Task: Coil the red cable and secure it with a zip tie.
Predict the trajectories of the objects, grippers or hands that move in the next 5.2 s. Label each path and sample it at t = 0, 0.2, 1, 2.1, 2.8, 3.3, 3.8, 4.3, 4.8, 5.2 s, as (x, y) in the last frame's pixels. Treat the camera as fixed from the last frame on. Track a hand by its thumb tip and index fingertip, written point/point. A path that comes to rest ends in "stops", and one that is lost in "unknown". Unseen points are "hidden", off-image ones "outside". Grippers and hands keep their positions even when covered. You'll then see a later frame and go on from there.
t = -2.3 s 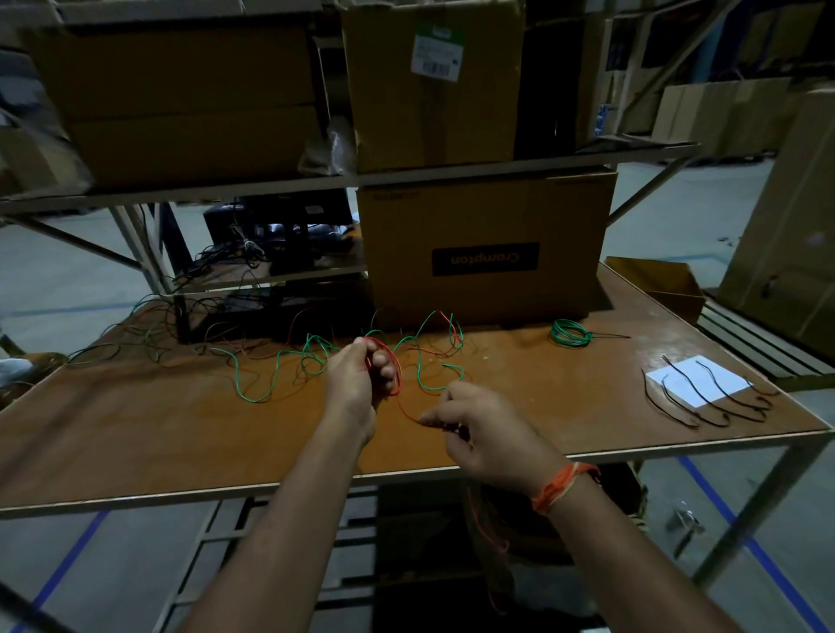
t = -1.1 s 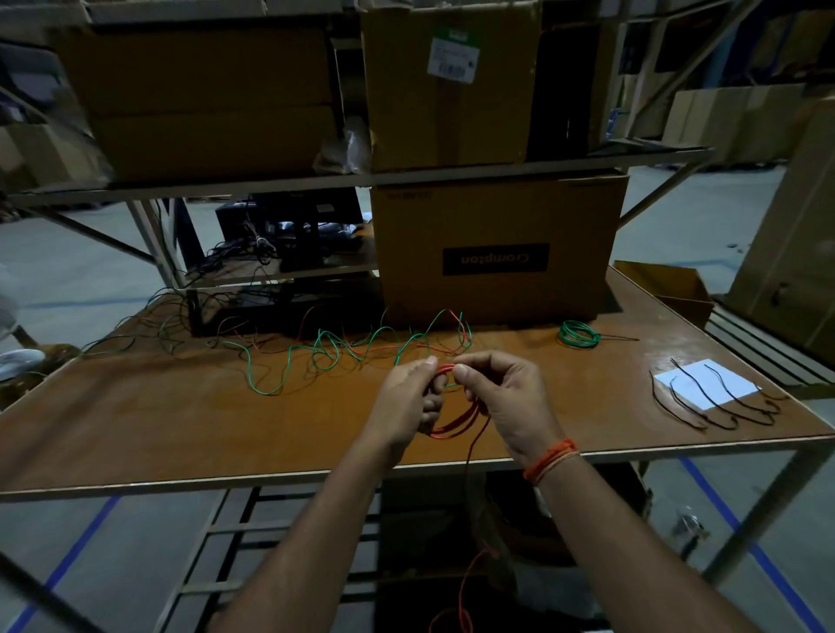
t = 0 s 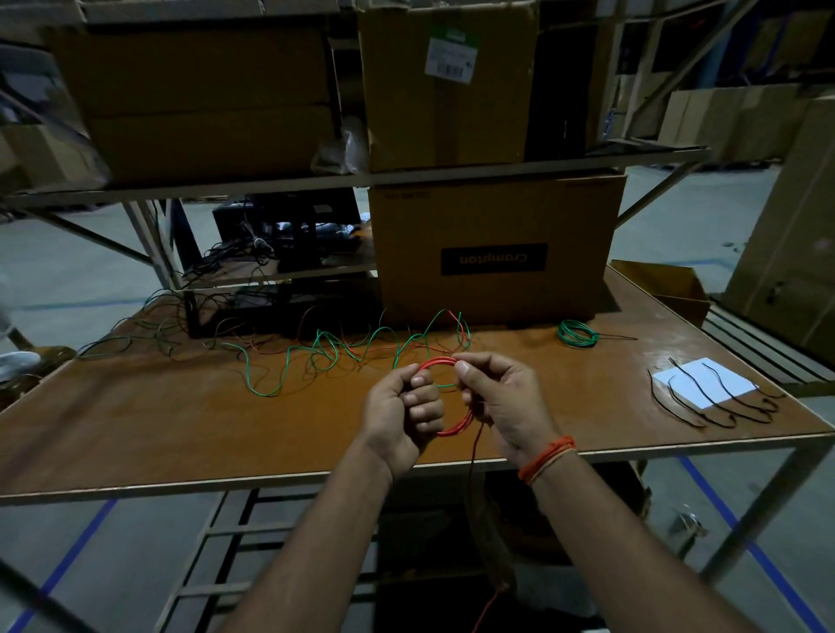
red cable: (450, 395) (451, 400) (427, 373) (448, 405) (453, 397) (452, 416) (458, 410) (393, 361) (438, 408) (457, 415)
left hand: (416, 367)/(418, 386) (420, 367)/(428, 386) (386, 338)/(391, 358) (425, 362)/(423, 387) (429, 352)/(429, 374) (435, 369)/(433, 388) (437, 366)/(439, 383) (359, 339)/(364, 345) (431, 370)/(445, 397) (435, 366)/(444, 401)
right hand: (459, 368)/(454, 361) (462, 371)/(455, 365) (446, 421)/(441, 427) (504, 478)/(510, 494) (478, 468)/(475, 468) (465, 398)/(457, 382) (468, 380)/(455, 374) (475, 446)/(469, 435) (454, 401)/(449, 393) (469, 380)/(466, 378)

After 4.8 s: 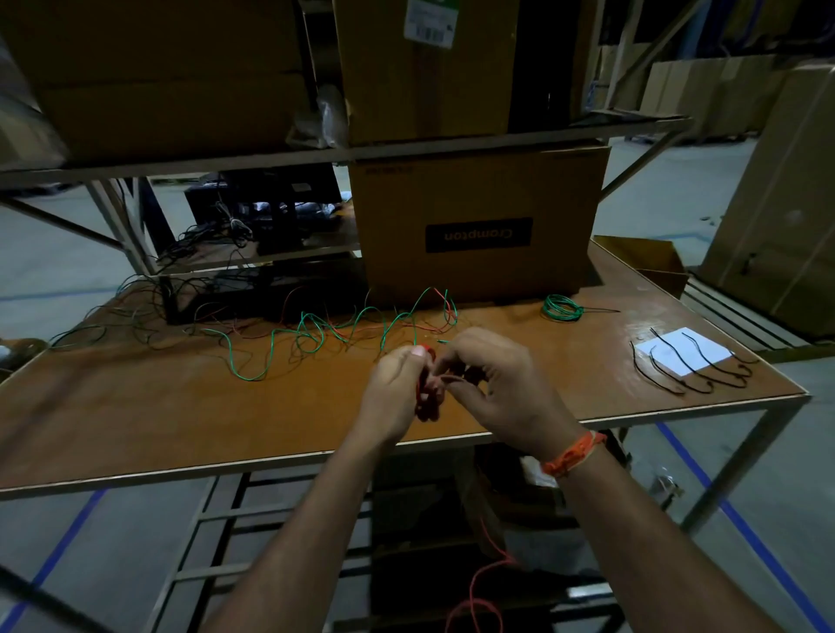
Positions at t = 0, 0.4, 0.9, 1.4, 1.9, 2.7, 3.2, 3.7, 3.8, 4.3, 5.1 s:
red cable: (428, 384) (446, 390) (451, 387) (447, 380) (382, 357) (445, 399) (414, 375) (411, 355) (408, 355) (388, 372) (434, 403)
left hand: (419, 347)/(434, 373) (423, 343)/(434, 377) (417, 347)/(436, 372) (404, 341)/(413, 363) (351, 327)/(376, 344) (416, 352)/(423, 387) (385, 336)/(389, 357) (383, 312)/(389, 333) (377, 314)/(386, 334) (356, 333)/(378, 351) (406, 349)/(417, 388)
right hand: (443, 377)/(439, 368) (458, 355)/(454, 354) (464, 361)/(453, 345) (466, 354)/(452, 342) (437, 428)/(434, 431) (443, 363)/(437, 369) (452, 383)/(443, 402) (439, 443)/(433, 445) (438, 433)/(431, 429) (426, 425)/(422, 420) (435, 358)/(435, 359)

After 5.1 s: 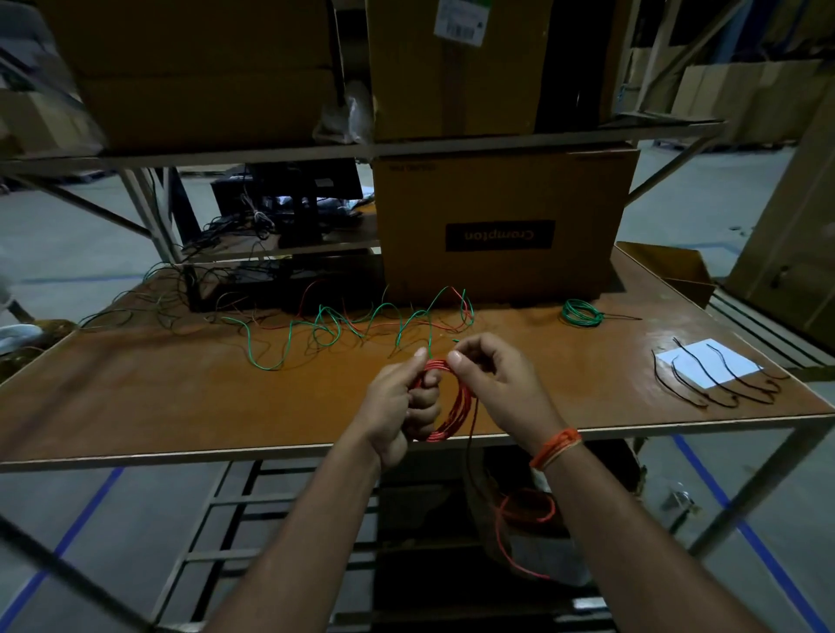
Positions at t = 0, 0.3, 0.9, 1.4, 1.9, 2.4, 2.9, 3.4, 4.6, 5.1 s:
red cable: (449, 401) (441, 402) (447, 407) (438, 392) (427, 377) (399, 379) (429, 386) (456, 405) (389, 381) (427, 402)
left hand: (423, 345)/(432, 384) (414, 352)/(429, 388) (426, 368)/(438, 399) (402, 357)/(402, 374) (395, 342)/(398, 358) (360, 344)/(378, 358) (408, 343)/(424, 376) (446, 357)/(451, 391) (343, 365)/(361, 371) (404, 363)/(421, 393)
right hand: (451, 356)/(452, 357) (451, 376)/(439, 359) (463, 378)/(449, 367) (457, 381)/(450, 370) (453, 413)/(466, 368) (440, 460)/(427, 447) (439, 399)/(434, 394) (468, 361)/(465, 368) (443, 456)/(448, 443) (445, 424)/(438, 422)

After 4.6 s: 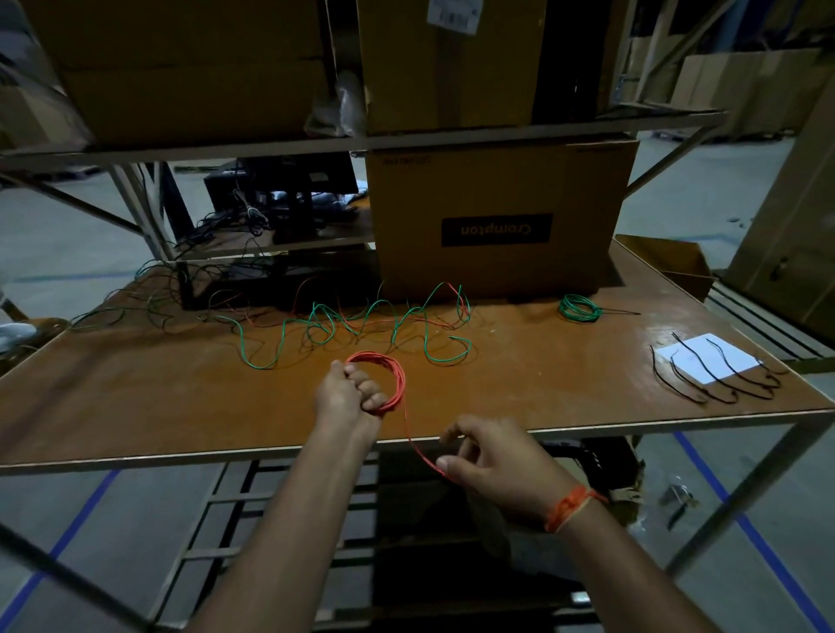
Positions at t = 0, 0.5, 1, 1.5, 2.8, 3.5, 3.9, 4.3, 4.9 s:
red cable: (382, 381) (421, 403) (450, 439) (415, 425) (377, 409) (464, 397) (524, 359) (558, 352) (554, 341)
left hand: (336, 365)/(354, 371) (397, 363)/(415, 393) (446, 393)/(438, 425) (377, 389)/(388, 411) (352, 376)/(360, 397) (440, 362)/(443, 382) (497, 327)/(510, 342) (534, 323)/(552, 340) (538, 311)/(551, 321)
right hand: (438, 458)/(442, 444) (439, 426)/(431, 424) (455, 393)/(457, 387) (450, 417)/(447, 415) (408, 417)/(402, 409) (486, 388)/(491, 386) (531, 327)/(519, 316) (566, 329)/(555, 318) (565, 321)/(555, 311)

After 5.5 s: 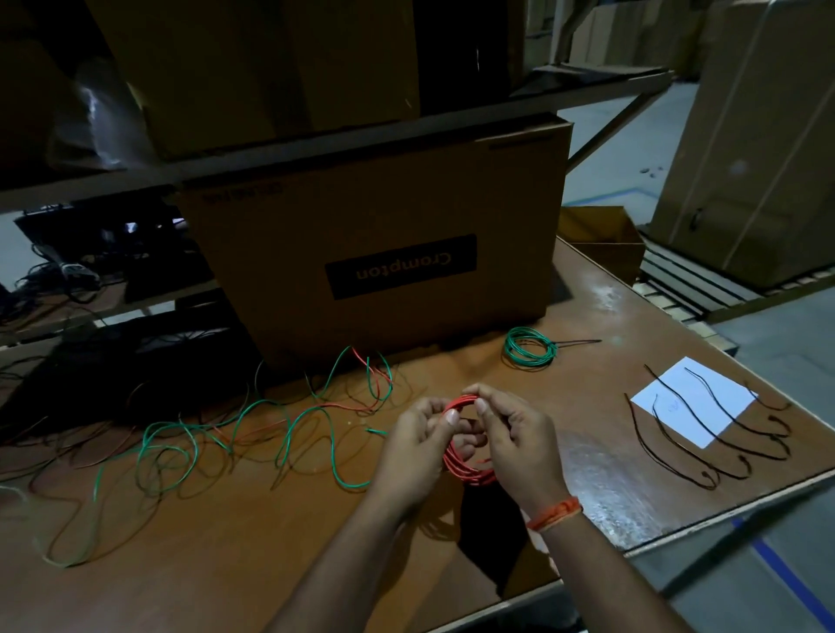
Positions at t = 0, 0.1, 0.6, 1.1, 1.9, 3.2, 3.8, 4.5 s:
red cable: (470, 440) (463, 440) (439, 437) (472, 431) (554, 421) (533, 421) (535, 405) (554, 409)
left hand: (454, 413)/(458, 408) (446, 410)/(453, 411) (429, 388)/(433, 402) (447, 388)/(448, 401) (530, 377)/(542, 395) (514, 382)/(529, 402) (511, 366)/(523, 384) (527, 364)/(538, 382)
right hand: (482, 402)/(466, 390) (476, 403)/(459, 391) (450, 405)/(437, 386) (522, 407)/(502, 392) (578, 403)/(574, 392) (545, 425)/(532, 411) (547, 415)/(531, 411) (568, 412)/(559, 419)

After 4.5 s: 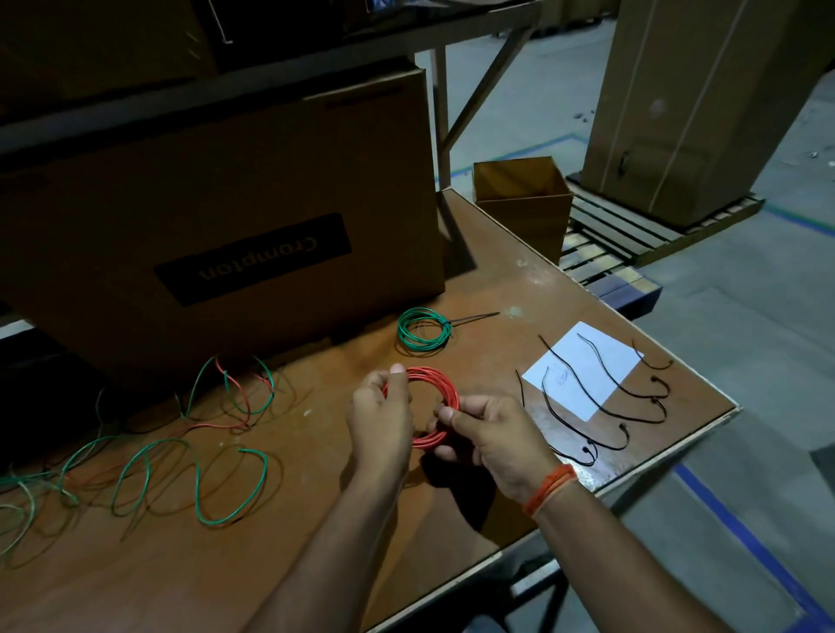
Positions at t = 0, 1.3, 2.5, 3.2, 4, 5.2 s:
red cable: (425, 407) (452, 433) (449, 466) (449, 484) (448, 490) (452, 494)
black zip tie: (549, 448) (518, 419) (436, 416) (439, 427) (435, 432) (440, 434)
left hand: (394, 361)/(410, 378) (422, 392)/(428, 403) (421, 421)/(431, 427) (424, 418)/(433, 453) (426, 425)/(437, 444) (433, 425)/(430, 463)
right hand: (439, 409)/(429, 419) (513, 404)/(517, 418) (461, 441)/(450, 434) (455, 427)/(446, 429) (453, 432)/(442, 419) (463, 426)/(448, 422)

